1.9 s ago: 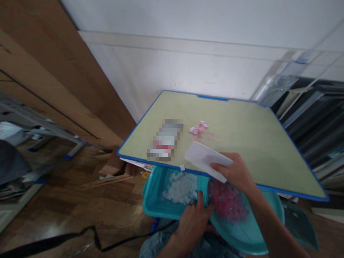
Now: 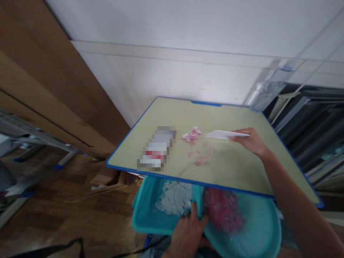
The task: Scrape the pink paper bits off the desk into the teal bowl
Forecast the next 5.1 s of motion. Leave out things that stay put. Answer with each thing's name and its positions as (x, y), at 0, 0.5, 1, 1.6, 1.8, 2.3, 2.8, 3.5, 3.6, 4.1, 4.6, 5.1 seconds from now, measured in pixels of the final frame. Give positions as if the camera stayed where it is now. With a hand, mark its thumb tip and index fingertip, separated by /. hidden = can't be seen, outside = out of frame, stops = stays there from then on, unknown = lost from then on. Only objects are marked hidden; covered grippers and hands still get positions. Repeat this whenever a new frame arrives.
white plastic scraper card: (226, 135) (214, 134) (218, 140) (219, 138) (212, 139) (208, 150) (206, 147) (218, 164) (224, 165) (238, 159) (237, 143) (243, 164)
bunch of pink paper bits: (200, 156) (200, 156) (200, 156) (200, 156) (200, 156) (202, 159) (205, 164) (219, 170) (222, 171) (233, 176) (234, 173) (237, 184)
right hand: (228, 140)/(226, 139) (218, 137)/(215, 136) (220, 141)/(217, 141) (221, 142)/(218, 141) (216, 142)/(213, 141) (213, 150)/(207, 150) (209, 150)/(205, 147) (224, 159)/(219, 163) (230, 160)/(225, 164) (245, 155)/(240, 155) (242, 146)/(242, 145) (250, 169)/(253, 169)

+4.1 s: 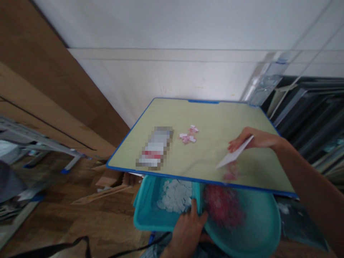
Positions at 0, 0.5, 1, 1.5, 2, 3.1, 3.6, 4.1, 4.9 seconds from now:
white plastic scraper card: (234, 154) (234, 139) (240, 159) (245, 170) (251, 180) (212, 134) (218, 135) (220, 141) (206, 148)
bunch of pink paper bits: (231, 172) (232, 169) (234, 179) hidden hidden hidden hidden hidden hidden
right hand: (240, 150)/(236, 151) (239, 142)/(239, 141) (246, 164)/(250, 164) (251, 175)/(260, 178) (258, 185)/(260, 190) (214, 137)/(211, 137) (220, 139)/(220, 141) (224, 142)/(226, 146) (211, 150)/(210, 153)

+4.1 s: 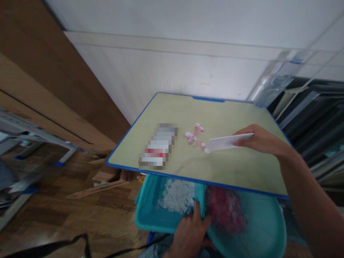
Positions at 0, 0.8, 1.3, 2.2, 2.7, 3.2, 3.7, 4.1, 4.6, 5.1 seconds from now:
white plastic scraper card: (228, 142) (215, 149) (226, 140) (242, 142) (245, 143) (261, 150) (252, 151) (245, 151) (216, 150) (214, 144)
bunch of pink paper bits: (197, 137) (197, 136) (197, 138) (205, 141) stops
right hand: (234, 144)/(235, 147) (221, 152)/(218, 154) (231, 143)/(233, 147) (247, 144)/(251, 148) (250, 146)/(255, 151) (266, 152)/(272, 156) unknown

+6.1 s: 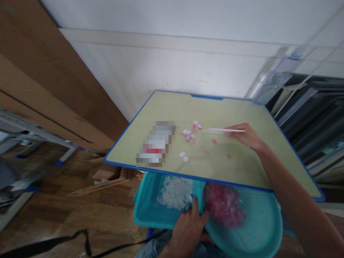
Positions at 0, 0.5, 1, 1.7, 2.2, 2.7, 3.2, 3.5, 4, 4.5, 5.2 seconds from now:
white plastic scraper card: (224, 130) (220, 144) (214, 142) (217, 125) (219, 124) (224, 123) (208, 122) (215, 124) (203, 125) (210, 121) (222, 122)
bunch of pink paper bits: (205, 142) (205, 149) (205, 150) (203, 144) stops
right hand: (226, 135)/(223, 133) (223, 144)/(216, 143) (217, 142)/(212, 142) (219, 127)/(221, 128) (220, 127)/(221, 128) (226, 126)/(227, 128) (212, 125)/(212, 129) (219, 127)/(216, 129) (209, 125)/(204, 128) (215, 124)/(217, 129) (226, 125)/(226, 127)

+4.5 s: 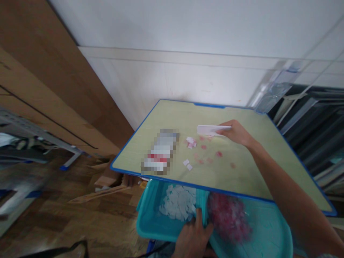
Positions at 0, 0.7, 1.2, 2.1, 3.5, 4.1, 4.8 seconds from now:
white plastic scraper card: (213, 130) (225, 130) (229, 135) (234, 136) (222, 132) (227, 155) (215, 155)
bunch of pink paper bits: (207, 150) (207, 150) (208, 151) (207, 151) (206, 152) (210, 161) (217, 167)
right hand: (218, 132)/(220, 137) (229, 133)/(229, 135) (232, 139)/(233, 141) (237, 141)/(243, 144) (226, 135)/(231, 139) (231, 155)/(225, 154) (222, 154)/(216, 155)

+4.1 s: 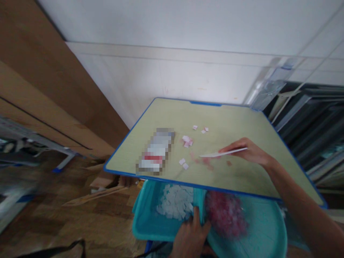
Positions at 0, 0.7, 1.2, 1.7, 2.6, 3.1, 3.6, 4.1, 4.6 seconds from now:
white plastic scraper card: (223, 153) (211, 154) (243, 178) (260, 146) (258, 179) (272, 194) (250, 160) (213, 139) (221, 129)
bunch of pink paper bits: (206, 160) (213, 165) (232, 173) (253, 180) (257, 192) hidden hidden hidden hidden
left hand: (210, 255)/(208, 223) (209, 256)/(206, 224) (207, 254)/(207, 223) (209, 254)/(208, 220) (208, 253)/(207, 223) outside/(205, 228) outside/(206, 229) (201, 242)/(205, 229) (200, 240)/(205, 230)
right hand: (227, 154)/(221, 152) (217, 152)/(212, 153) (259, 174)/(245, 177) (265, 150)/(264, 150) (266, 185)/(272, 188) (275, 201)/(264, 197) (252, 163)/(250, 164) (217, 141)/(222, 146) (222, 131)/(226, 135)

